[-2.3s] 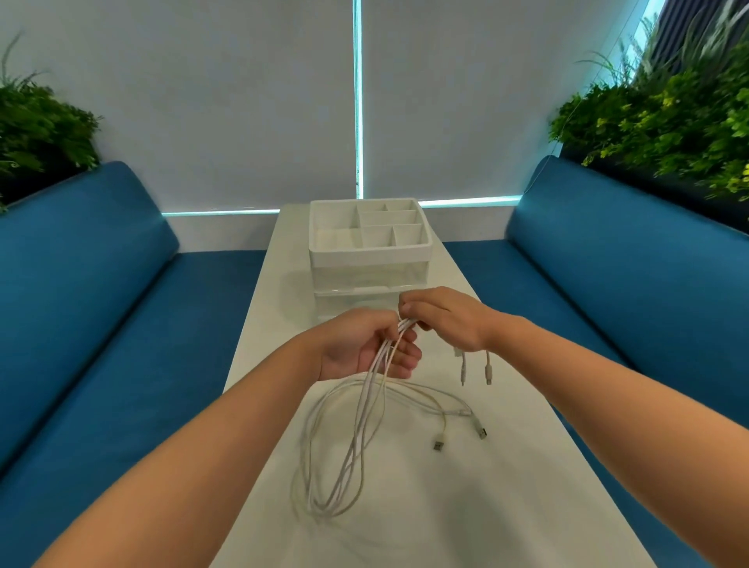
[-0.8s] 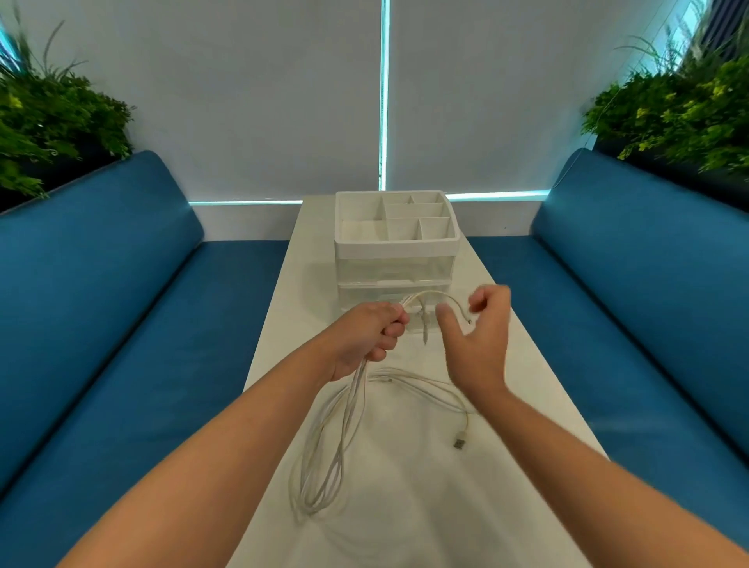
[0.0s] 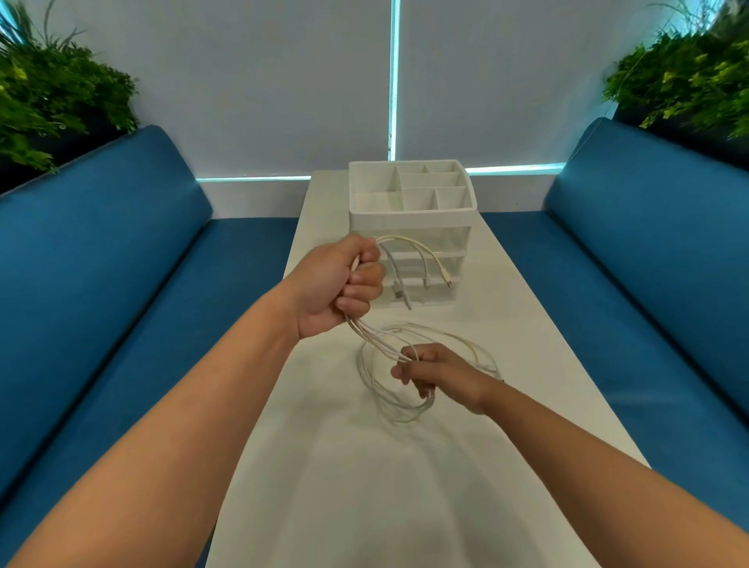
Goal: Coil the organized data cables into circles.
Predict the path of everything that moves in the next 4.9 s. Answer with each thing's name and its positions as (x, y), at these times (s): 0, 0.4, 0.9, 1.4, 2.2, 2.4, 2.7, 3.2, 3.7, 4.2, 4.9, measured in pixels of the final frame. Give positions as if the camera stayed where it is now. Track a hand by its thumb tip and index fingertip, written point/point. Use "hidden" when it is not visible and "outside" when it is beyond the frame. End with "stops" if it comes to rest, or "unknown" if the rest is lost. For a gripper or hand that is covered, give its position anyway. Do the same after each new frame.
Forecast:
bundle of white data cables: (396, 354) (386, 367) (372, 362) (378, 350) (384, 379) (381, 365) (355, 355) (383, 341) (397, 331) (368, 291) (352, 332)
left hand: (375, 245)/(363, 259) (371, 233)/(384, 247) (329, 231)/(336, 235) (347, 267)/(346, 281) (353, 264)/(354, 279) (358, 244)/(358, 258) (328, 234)/(325, 245) (323, 253)/(322, 265) (343, 268)/(347, 290) (365, 296)/(389, 294) (315, 275)/(329, 286)
right hand: (390, 375)/(409, 379) (387, 404)/(401, 426) (383, 406)/(391, 394) (390, 353)/(427, 363) (390, 341)/(379, 368) (356, 313)/(339, 359) (355, 357)/(379, 385) (396, 344)/(422, 359) (417, 292)/(421, 315) (372, 289)/(372, 284) (382, 354)/(382, 334)

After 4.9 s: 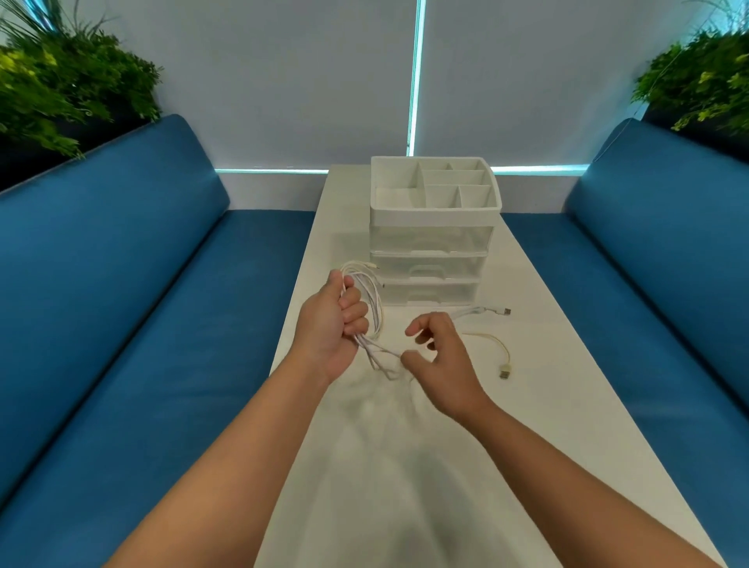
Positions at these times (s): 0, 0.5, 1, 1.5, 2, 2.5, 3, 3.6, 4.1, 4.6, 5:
bundle of white data cables: (373, 330) (384, 329) (378, 328) (371, 332) (385, 341) (392, 318) (386, 317) (390, 331) (369, 318) (384, 337) (394, 318)
left hand: (339, 271)/(353, 283) (362, 250)/(380, 265) (358, 272)/(373, 297) (379, 292)/(411, 317) (380, 301)/(416, 316) (389, 305)/(418, 319) (379, 296)/(418, 299) (369, 289)/(389, 299) (346, 262)/(372, 275) (379, 287)/(403, 319) (398, 313)/(413, 344)
right hand: (403, 355)/(404, 334) (348, 401)/(386, 392) (392, 365)/(409, 376) (392, 370)/(425, 382) (421, 351)/(440, 360) (409, 295)/(401, 316) (386, 317)/(379, 327) (372, 362)/(396, 365) (388, 390)/(422, 404) (398, 364)/(438, 368) (416, 308)/(412, 321)

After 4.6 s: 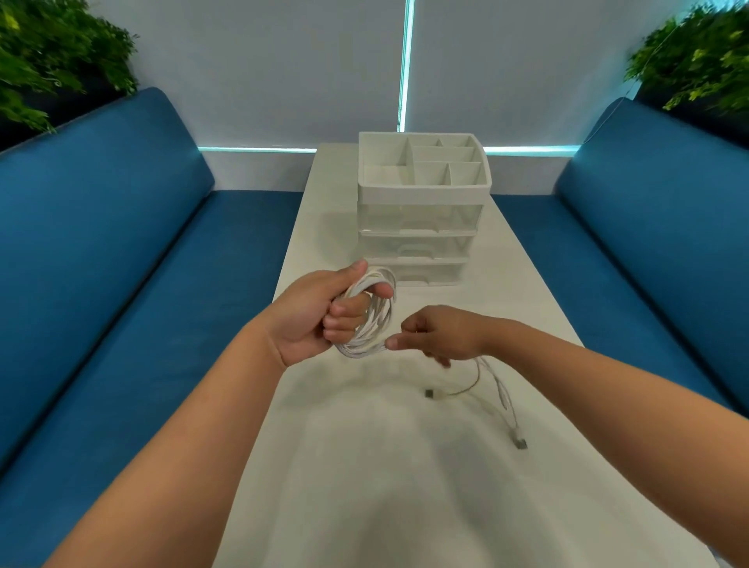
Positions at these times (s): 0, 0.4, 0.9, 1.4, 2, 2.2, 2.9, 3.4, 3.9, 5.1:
bundle of white data cables: (370, 314) (381, 295) (366, 309) (369, 309) (371, 309) (352, 302) (357, 329) (353, 337) (365, 330) (383, 326)
left hand: (364, 263)/(389, 296) (384, 291)/(399, 321) (360, 287)/(391, 290) (369, 294)/(394, 289) (344, 262)/(369, 284) (314, 250)/(337, 282) (336, 273)/(343, 315) (335, 290)/(339, 326) (341, 282)/(351, 316) (354, 274)/(357, 304)
right hand: (384, 341)/(424, 346) (403, 285)/(398, 298) (376, 293)/(365, 275) (378, 310)/(359, 287) (360, 336)/(389, 331) (370, 376)/(383, 361) (403, 350)/(399, 347) (396, 348)/(394, 347) (411, 317)/(393, 320) (400, 300)/(386, 302)

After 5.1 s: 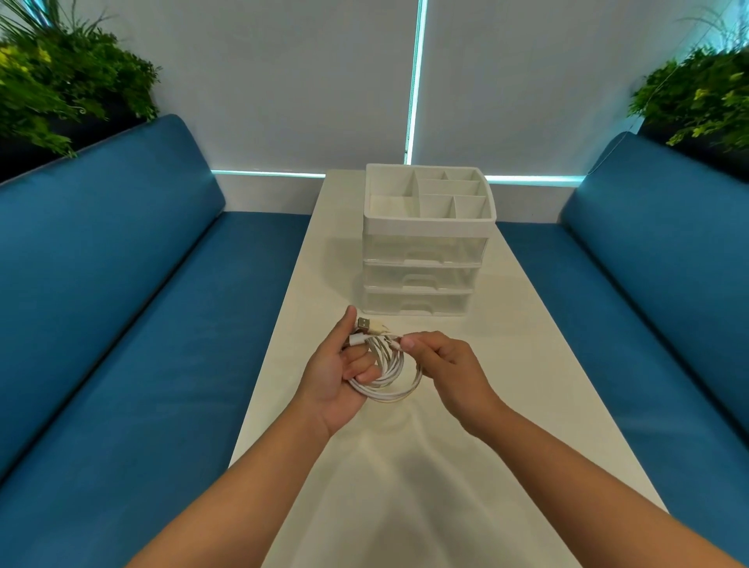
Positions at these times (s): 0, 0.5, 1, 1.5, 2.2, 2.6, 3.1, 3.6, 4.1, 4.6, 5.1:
bundle of white data cables: (384, 363) (382, 363) (387, 353) (388, 352) (384, 351) (394, 348) (401, 357) (400, 348) (412, 359) (406, 363) (388, 359)
left hand: (356, 309)/(358, 339) (353, 304)/(371, 335) (357, 297)/(381, 321) (384, 328)/(388, 321) (377, 305)/(391, 317) (381, 300)/(394, 307) (392, 321)/(398, 330) (398, 323)/(400, 308) (408, 331)/(416, 320) (399, 335)/(402, 322) (378, 341)/(376, 334)
right hand: (402, 337)/(388, 338) (394, 333)/(378, 343) (403, 338)/(392, 345) (392, 320)/(370, 331) (393, 338)/(400, 345) (383, 332)/(416, 316) (399, 335)/(397, 334) (398, 318)/(402, 327) (403, 336)/(412, 343) (401, 326)/(443, 348) (404, 359)/(396, 360)

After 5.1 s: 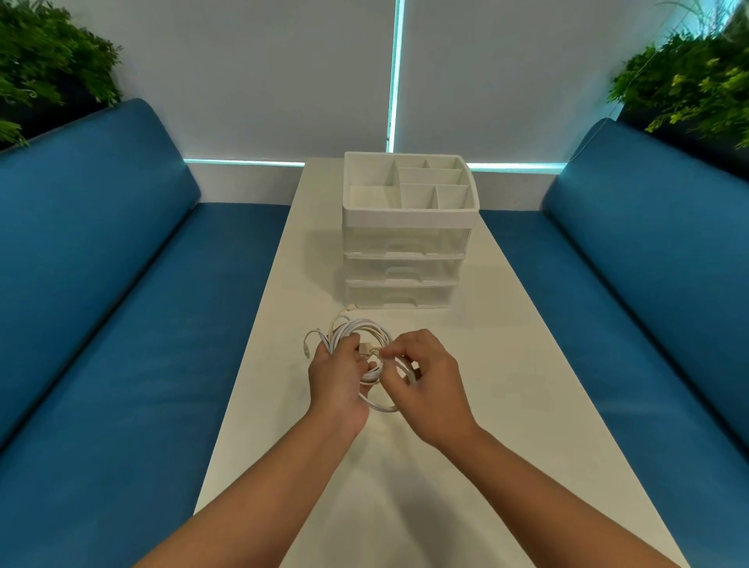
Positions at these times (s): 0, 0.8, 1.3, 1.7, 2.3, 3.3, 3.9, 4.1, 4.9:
bundle of white data cables: (370, 358) (402, 347) (397, 340) (394, 350) (379, 370) (381, 349) (384, 345) (385, 334) (383, 333)
left hand: (360, 339)/(357, 332) (407, 316)/(416, 316) (406, 314)/(415, 304) (403, 311)/(415, 310) (399, 333)/(397, 348) (379, 307)/(373, 324) (374, 304)/(377, 316) (372, 298)/(377, 308) (364, 296)/(379, 303)
right hand: (387, 359)/(378, 360) (400, 323)/(424, 328) (405, 330)/(397, 313) (398, 350)/(405, 318) (396, 348)/(412, 339) (391, 304)/(385, 313) (404, 331)/(398, 330) (401, 319)/(394, 313) (387, 315)/(391, 301)

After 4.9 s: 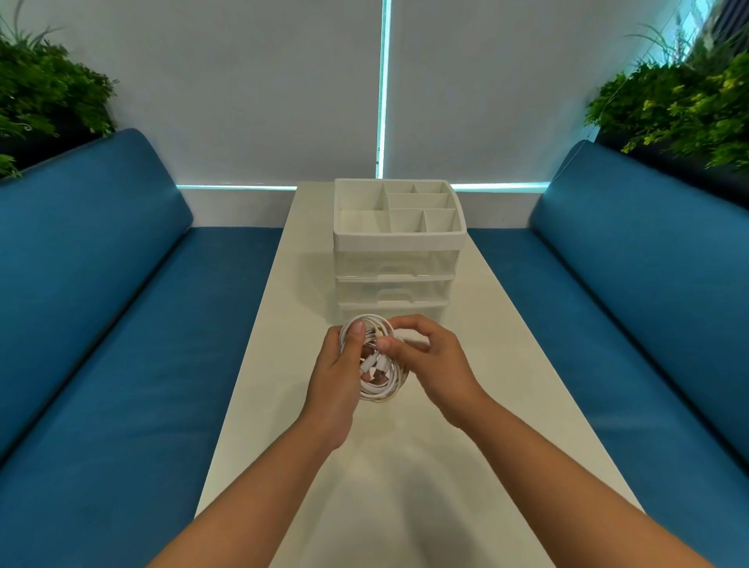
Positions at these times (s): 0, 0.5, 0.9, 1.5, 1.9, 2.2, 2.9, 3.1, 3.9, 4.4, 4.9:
bundle of white data cables: (374, 357) (385, 359) (387, 358) (388, 366) (398, 360) (406, 361) (407, 375) (411, 377) (418, 364) (430, 358) (424, 364)
left hand: (355, 321)/(370, 327) (366, 326)/(379, 328) (371, 325)/(384, 328) (379, 337)/(389, 329) (384, 327)/(394, 323) (392, 329)/(402, 325) (394, 338)/(404, 330) (397, 341)/(406, 330) (416, 353)/(411, 324) (410, 333)/(397, 308) (430, 320)/(424, 328)
right hand: (378, 340)/(382, 326) (378, 366)/(392, 331) (381, 357)/(395, 327) (390, 369)/(397, 340) (394, 351)/(390, 340) (409, 317)/(395, 336) (412, 347)/(392, 342) (412, 353)/(409, 343) (421, 353)/(415, 335) (434, 355)/(422, 341) (414, 368)/(413, 342)

